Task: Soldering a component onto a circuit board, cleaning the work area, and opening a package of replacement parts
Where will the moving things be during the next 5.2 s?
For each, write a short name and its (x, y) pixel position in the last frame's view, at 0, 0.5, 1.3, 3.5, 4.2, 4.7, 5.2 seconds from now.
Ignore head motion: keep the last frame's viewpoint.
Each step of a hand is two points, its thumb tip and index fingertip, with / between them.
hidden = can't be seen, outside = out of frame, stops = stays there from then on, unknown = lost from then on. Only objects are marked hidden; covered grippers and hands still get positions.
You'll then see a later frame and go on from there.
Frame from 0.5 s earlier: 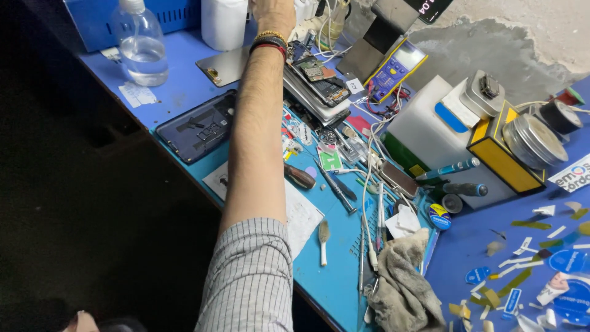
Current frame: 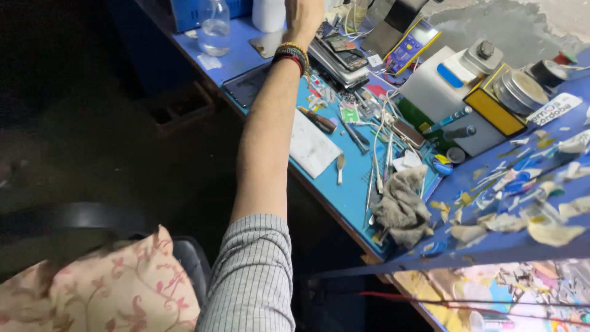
large white cotton wad: hidden (339, 205) outside hidden hidden hidden hidden
left hand: (302, 14)/outside (290, 238)/(304, 206) outside unknown

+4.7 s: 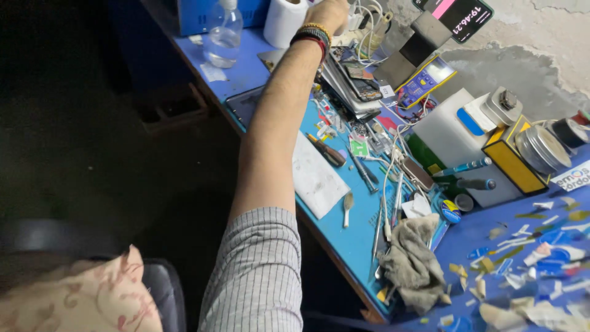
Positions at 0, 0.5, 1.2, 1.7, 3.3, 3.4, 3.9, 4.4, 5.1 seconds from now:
clear spray bottle: (223, 37) hidden hidden hidden hidden hidden hidden hidden outside

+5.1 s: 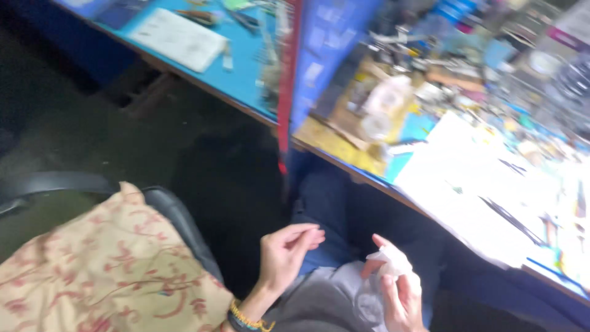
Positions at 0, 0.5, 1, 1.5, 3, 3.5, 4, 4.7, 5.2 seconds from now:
black curved tweezers: (512, 219) (512, 219) (512, 219) (512, 219) (512, 219) (512, 219) (512, 219) (494, 222) (480, 223)
clear spray bottle: (383, 281) (417, 281) (433, 284) (374, 257) hidden (363, 79) stops
tiny white cotton ball: hidden hidden hidden (350, 208) hidden hidden hidden (464, 184) (458, 198)
left hand: (311, 231)/(315, 228) (397, 228)/(402, 213) (404, 227)/(413, 216) (346, 207)/(356, 203) (345, 232)/(338, 228) (360, 242)/(360, 239) (442, 211)/(450, 214) (465, 183)/(469, 170) (463, 183)/(467, 170)
right hand: (386, 274)/(365, 274) (416, 271)/(420, 243) (448, 265)/(441, 237) (386, 235)/(359, 222) unknown

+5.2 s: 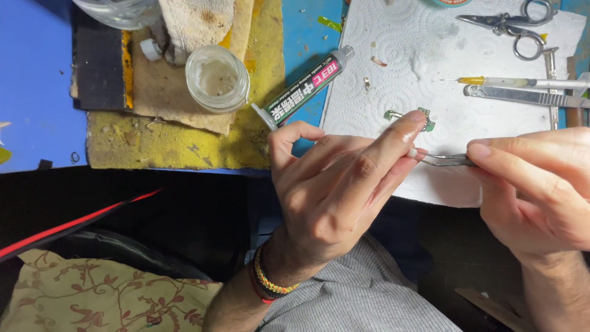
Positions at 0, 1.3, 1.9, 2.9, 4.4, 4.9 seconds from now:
black curved tweezers: (456, 160) (579, 125) (574, 123) (545, 129) (466, 159) (460, 153)
small green circuit board: (422, 120) hidden (404, 125) (427, 146) hidden hidden
tiny white cotton ball: (413, 151) (543, 120) (537, 114) (505, 116) hidden hidden
left hand: (414, 139)/(415, 120) (447, 105)/(464, 102) (436, 121)/(467, 109) (404, 144)/(450, 93) (386, 127)/(428, 103) (377, 133)/(420, 106)
right hand: (481, 158)/(481, 151) outside/(574, 125) (586, 131)/(577, 123) (561, 129)/(564, 125) (505, 149)/(494, 149) (497, 148)/(478, 146)

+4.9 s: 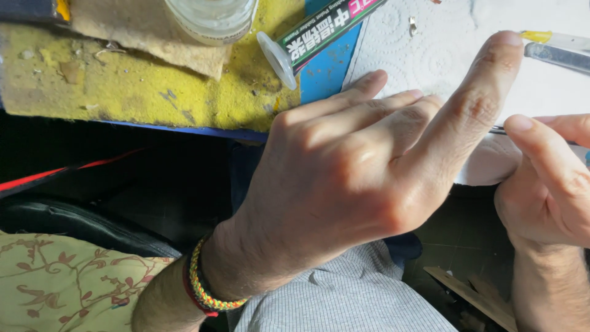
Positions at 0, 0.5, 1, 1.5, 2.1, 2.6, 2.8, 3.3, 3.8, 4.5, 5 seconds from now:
black curved tweezers: (499, 130) (496, 133) (504, 131) (489, 128) (491, 122) (505, 132) (487, 128) (488, 127) (482, 128) (484, 127) (501, 132)
small green circuit board: hidden hidden hidden hidden hidden (466, 117) (468, 116) (447, 115) stops
tiny white cotton ball: hidden hidden hidden hidden hidden (461, 124) (456, 123) (444, 120) (438, 122) (439, 120) (455, 127)
left hand: (425, 90)/(505, 50) (426, 86)/(508, 44) (418, 86)/(498, 45) (413, 81)/(495, 40) (410, 83)/(493, 41) (415, 81)/(502, 35) (416, 79)/(502, 32) (408, 81)/(493, 30) (417, 79)/(499, 32) (422, 109)/(488, 34) (430, 113)/(479, 39)
right hand: (540, 126)/(518, 123) (543, 125)/(521, 124) (538, 130)/(530, 123) (540, 122)/(519, 119) (540, 115)/(517, 112) (556, 126)/(530, 125) (544, 116)/(513, 115) (552, 116)/(512, 114) (548, 113)/(510, 112) (551, 112)/(514, 113) (553, 123)/(528, 118)

